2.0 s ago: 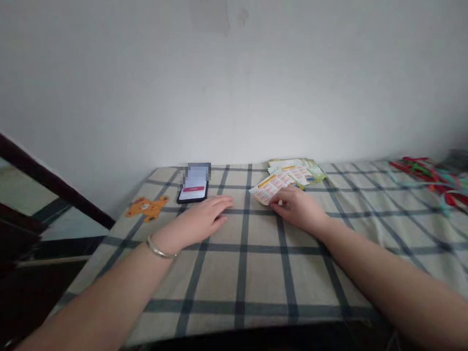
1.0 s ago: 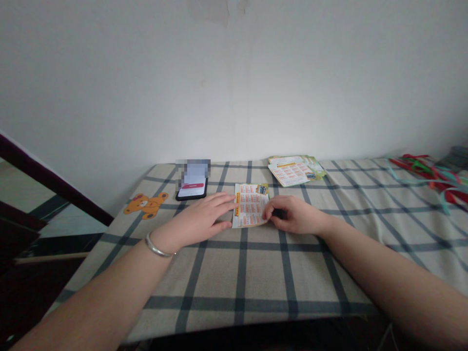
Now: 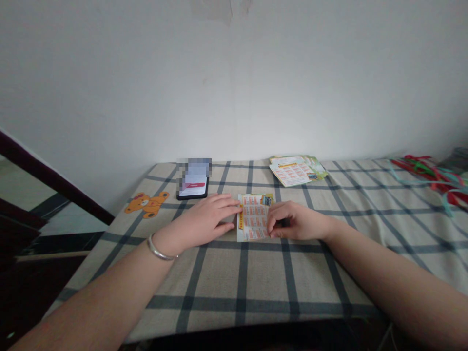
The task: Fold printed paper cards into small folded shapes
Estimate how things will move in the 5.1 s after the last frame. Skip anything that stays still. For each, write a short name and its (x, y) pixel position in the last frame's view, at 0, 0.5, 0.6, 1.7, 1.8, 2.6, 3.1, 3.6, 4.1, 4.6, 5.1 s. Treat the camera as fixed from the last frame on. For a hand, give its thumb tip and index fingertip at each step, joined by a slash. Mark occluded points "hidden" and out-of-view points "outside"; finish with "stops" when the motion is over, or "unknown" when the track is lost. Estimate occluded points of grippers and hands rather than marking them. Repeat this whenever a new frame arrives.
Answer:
left hand: (233, 227)/(244, 211) (237, 223)/(246, 212) (238, 222)/(246, 212) (241, 227)/(251, 215) (241, 226)/(250, 215) (241, 230)/(248, 213) stops
right hand: (270, 237)/(271, 238) (269, 231)/(269, 230) (266, 225)/(266, 225) (269, 211)/(265, 212) (268, 226)/(265, 218) (269, 222)/(263, 220) (270, 218)/(262, 216) (270, 215)/(263, 215) (270, 216)/(266, 217) (270, 216)/(266, 216) (269, 213)/(266, 212)

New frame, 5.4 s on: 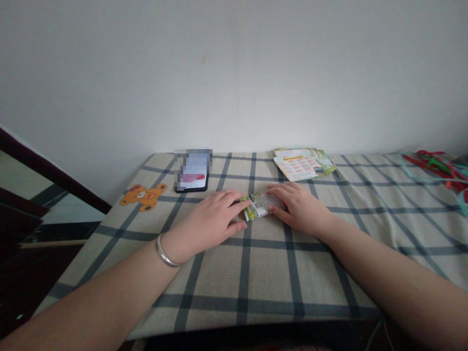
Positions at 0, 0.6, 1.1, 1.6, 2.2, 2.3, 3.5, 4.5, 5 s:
left hand: (245, 225)/(250, 203) (244, 225)/(250, 203) (245, 225)/(250, 203) (245, 225)/(250, 203) (245, 225)/(249, 203) (246, 225)/(250, 203) (247, 224)/(250, 203) (238, 201)/(240, 196) (238, 200)/(242, 195)
right hand: (270, 207)/(265, 195) (270, 210)/(264, 198) (271, 211)/(270, 204) (272, 210)/(271, 207) (273, 211)/(271, 210) (272, 213)/(271, 212) unknown

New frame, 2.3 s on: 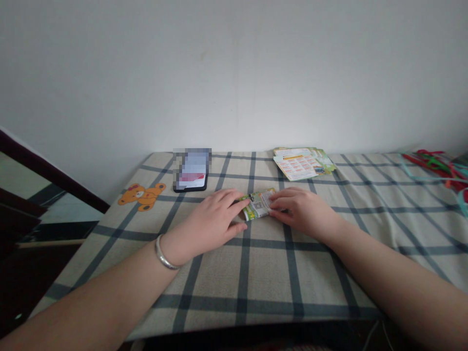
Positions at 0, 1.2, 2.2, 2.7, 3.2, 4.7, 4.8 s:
left hand: (245, 225)/(249, 203) (246, 223)/(250, 203) (237, 200)/(240, 196) (238, 200)/(241, 194) (237, 199)/(242, 192) (238, 197)/(240, 187) (238, 197)/(241, 185)

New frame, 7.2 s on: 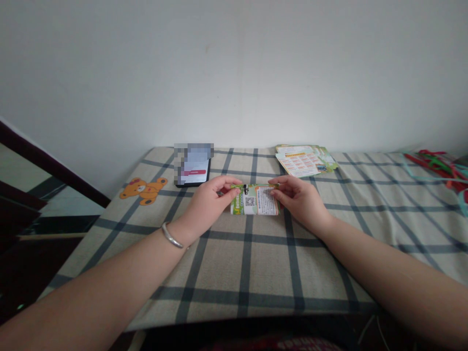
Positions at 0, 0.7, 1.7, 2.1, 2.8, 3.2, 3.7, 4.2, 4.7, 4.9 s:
left hand: (240, 191)/(242, 186) (241, 190)/(242, 182) (239, 187)/(239, 184) (237, 186)/(238, 183) (239, 193)/(240, 193) (239, 195)/(238, 194) (239, 195)/(241, 191) (238, 198)/(244, 200) (245, 206)/(245, 201) (244, 206)/(245, 201)
right hand: (270, 193)/(268, 186) (273, 189)/(271, 180) (272, 190)/(267, 180) (268, 192)/(268, 184) (271, 194)/(266, 190) (271, 195)/(266, 192) (270, 195)/(265, 190) (268, 202)/(258, 202) (260, 214)/(254, 211) (260, 215)/(253, 214)

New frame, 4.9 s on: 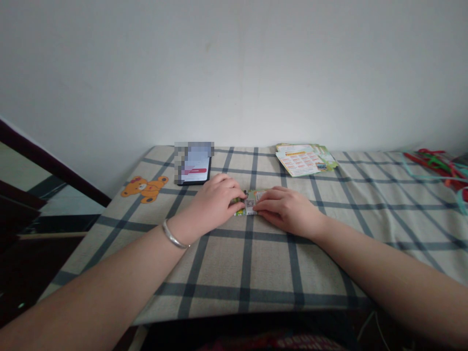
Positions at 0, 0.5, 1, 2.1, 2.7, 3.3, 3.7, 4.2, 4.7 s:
left hand: (245, 204)/(246, 199) (245, 210)/(245, 199) (245, 211)/(244, 199) (239, 213)/(243, 220) (236, 216)/(245, 221) (231, 211)/(241, 222) (230, 210)/(239, 222) (228, 211)/(237, 224) (235, 214)/(238, 217)
right hand: (261, 213)/(254, 212) (261, 215)/(252, 217) (261, 220)/(248, 218) (262, 222)/(247, 217) (264, 222)/(249, 217) (274, 219)/(261, 219) (287, 214)/(271, 220) (297, 211)/(282, 219) (283, 212)/(278, 214)

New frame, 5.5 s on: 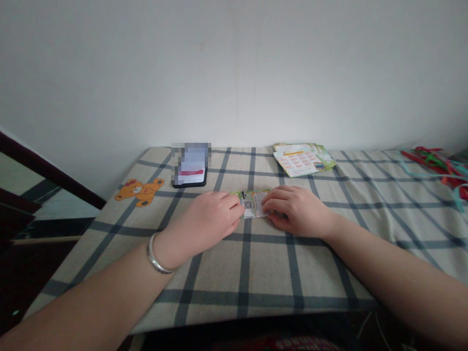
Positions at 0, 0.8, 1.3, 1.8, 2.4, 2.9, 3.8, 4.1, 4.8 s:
printed paper card: (253, 205) (254, 202) (258, 204) (262, 203) (264, 206) (264, 208) stops
left hand: (237, 217)/(235, 217) (233, 210)/(232, 212) (240, 221)/(247, 219) (245, 227)/(257, 217) (246, 228)/(260, 223) (245, 225)/(261, 221) (242, 226)/(258, 218) (242, 220)/(251, 211) (240, 217)/(253, 207)
right hand: (270, 216)/(264, 212) (277, 207)/(273, 209) (276, 214)/(270, 213) (281, 216)/(275, 217) (273, 208)/(269, 209) (266, 205)/(268, 205) (273, 214)/(259, 207) stops

